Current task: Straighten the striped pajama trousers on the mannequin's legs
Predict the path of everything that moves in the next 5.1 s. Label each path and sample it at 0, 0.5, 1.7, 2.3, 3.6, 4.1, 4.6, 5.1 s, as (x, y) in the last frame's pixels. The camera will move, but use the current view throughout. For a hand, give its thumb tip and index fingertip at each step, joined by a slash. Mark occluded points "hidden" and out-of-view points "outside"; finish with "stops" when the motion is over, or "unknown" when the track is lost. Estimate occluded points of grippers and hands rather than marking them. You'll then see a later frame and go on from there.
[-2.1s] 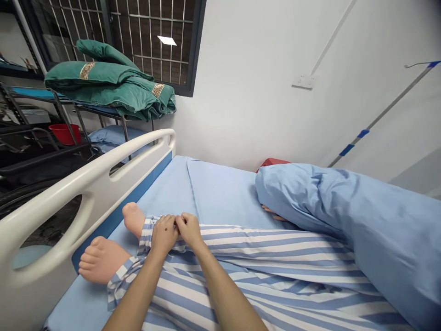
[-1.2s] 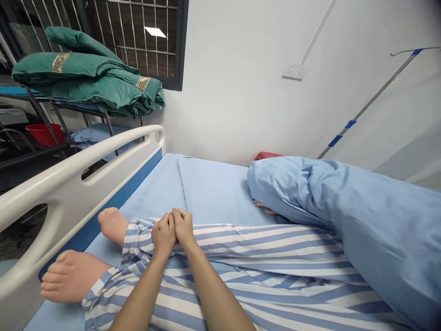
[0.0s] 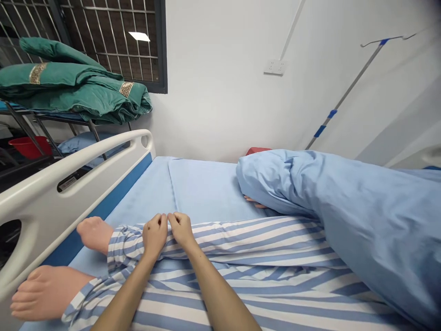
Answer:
blue and white striped pajama trousers: (231, 255) (231, 255) (236, 255) (236, 257) (240, 257) (247, 256) (241, 256) (242, 257)
left hand: (165, 215)/(164, 226) (172, 218)/(175, 226) (192, 212)/(195, 222) (194, 213)/(196, 224) (210, 214)/(212, 223) (221, 209)/(220, 220) (223, 214)/(224, 223) (224, 216)/(224, 224)
right hand: (171, 214)/(176, 226) (174, 213)/(179, 224) (195, 208)/(200, 219) (206, 210)/(212, 222) (227, 209)/(234, 222) (232, 208)/(237, 221) (228, 210)/(234, 222) (237, 210)/(244, 222)

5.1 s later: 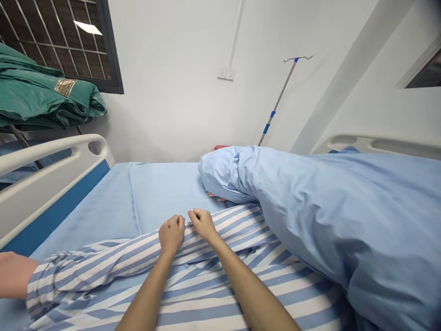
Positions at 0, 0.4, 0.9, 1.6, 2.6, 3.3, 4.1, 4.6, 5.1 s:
blue and white striped pajama trousers: (195, 255) (200, 252) (195, 253) (200, 252) (203, 251) (201, 252) (194, 253) (180, 258) (155, 267)
left hand: (180, 217)/(181, 226) (186, 206)/(185, 218) (191, 212)/(193, 222) (196, 202)/(196, 212) (216, 201)/(218, 211) (224, 203)/(227, 211) (155, 223)/(154, 234) (90, 247)/(94, 255) (89, 250)/(97, 251)
right hand: (189, 210)/(196, 220) (194, 205)/(199, 217) (193, 208)/(199, 219) (203, 202)/(207, 213) (220, 195)/(219, 205) (233, 192)/(235, 203) (237, 197)/(237, 206) (231, 199)/(232, 208) (169, 220)/(174, 228)

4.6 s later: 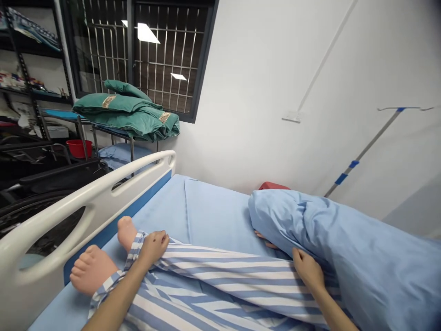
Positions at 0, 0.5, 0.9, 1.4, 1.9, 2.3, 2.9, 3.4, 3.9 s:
blue and white striped pajama trousers: (231, 285) (209, 279) (201, 279) (204, 273) (213, 277) (217, 278) (230, 277) (230, 280) (230, 281)
left hand: (166, 235)/(165, 242) (164, 237)/(167, 241) (163, 235)/(167, 237) (164, 225)/(161, 236) (164, 230)/(167, 237) (165, 232)/(168, 237) (172, 223)/(173, 233) (172, 229)/(173, 237) (172, 229)/(173, 236)
right hand: (292, 249)/(292, 259) (223, 241)/(227, 251) (163, 229)/(165, 239) (166, 225)/(167, 238) (166, 225)/(166, 237) (166, 227)/(167, 238) (175, 223)/(172, 236) stops

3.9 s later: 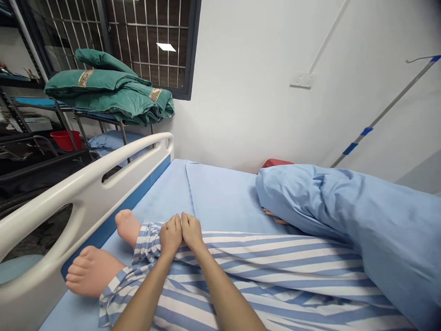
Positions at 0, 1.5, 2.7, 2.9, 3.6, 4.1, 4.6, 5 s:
blue and white striped pajama trousers: (247, 265) (245, 264) (254, 266) (253, 267) (258, 267) (256, 270) (257, 269) (261, 269)
left hand: (178, 217)/(180, 223) (187, 215)/(190, 224) (197, 215)/(198, 223) (199, 216)/(199, 224) (206, 206)/(205, 216) (211, 217)/(213, 226) (214, 219)/(214, 228) (217, 221)/(216, 232)
right hand: (182, 212)/(180, 225) (193, 212)/(193, 225) (204, 208)/(204, 221) (206, 208)/(206, 222) (217, 210)/(214, 224) (217, 211)/(219, 223) (222, 214)/(226, 227) (224, 215)/(227, 227)

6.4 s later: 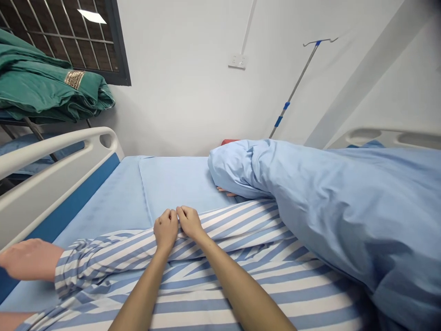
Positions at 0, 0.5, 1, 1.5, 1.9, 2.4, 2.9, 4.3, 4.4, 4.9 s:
blue and white striped pajama trousers: (205, 248) (208, 247) (208, 247) (207, 248) (198, 253) (173, 268) (169, 258) (194, 249) (195, 249) (200, 247)
left hand: (174, 211)/(175, 220) (180, 199)/(179, 211) (185, 206)/(188, 216) (188, 208)/(191, 217) (154, 232)/(152, 247) (68, 299)/(63, 328) (97, 236)/(100, 252) (136, 216)/(138, 228) (142, 215)/(142, 227) (165, 213)/(164, 225)
right hand: (179, 208)/(182, 220) (186, 200)/(187, 212) (189, 199)/(192, 209) (194, 201)/(196, 213) (191, 203)/(195, 214) (187, 207)/(192, 217) (183, 210)/(187, 220) (140, 213)/(145, 226) (145, 210)/(152, 222) (175, 202)/(181, 214)

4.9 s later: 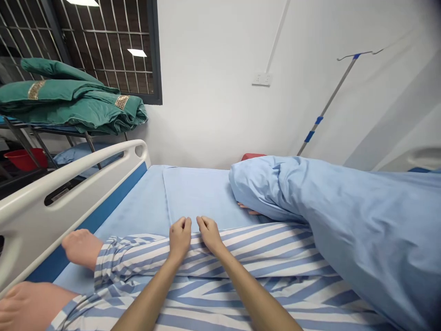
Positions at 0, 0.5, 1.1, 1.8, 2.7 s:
blue and white striped pajama trousers: (223, 264) (228, 263) (228, 262) (210, 281) (201, 317)
left hand: (189, 222)/(187, 234) (208, 216)/(207, 228) (213, 228)/(212, 241) (136, 299)/(131, 321) (110, 303)/(114, 307)
right hand: (199, 212)/(204, 225) (219, 210)/(223, 223) (229, 212)/(231, 223) (207, 235)/(209, 243) (125, 319)/outside

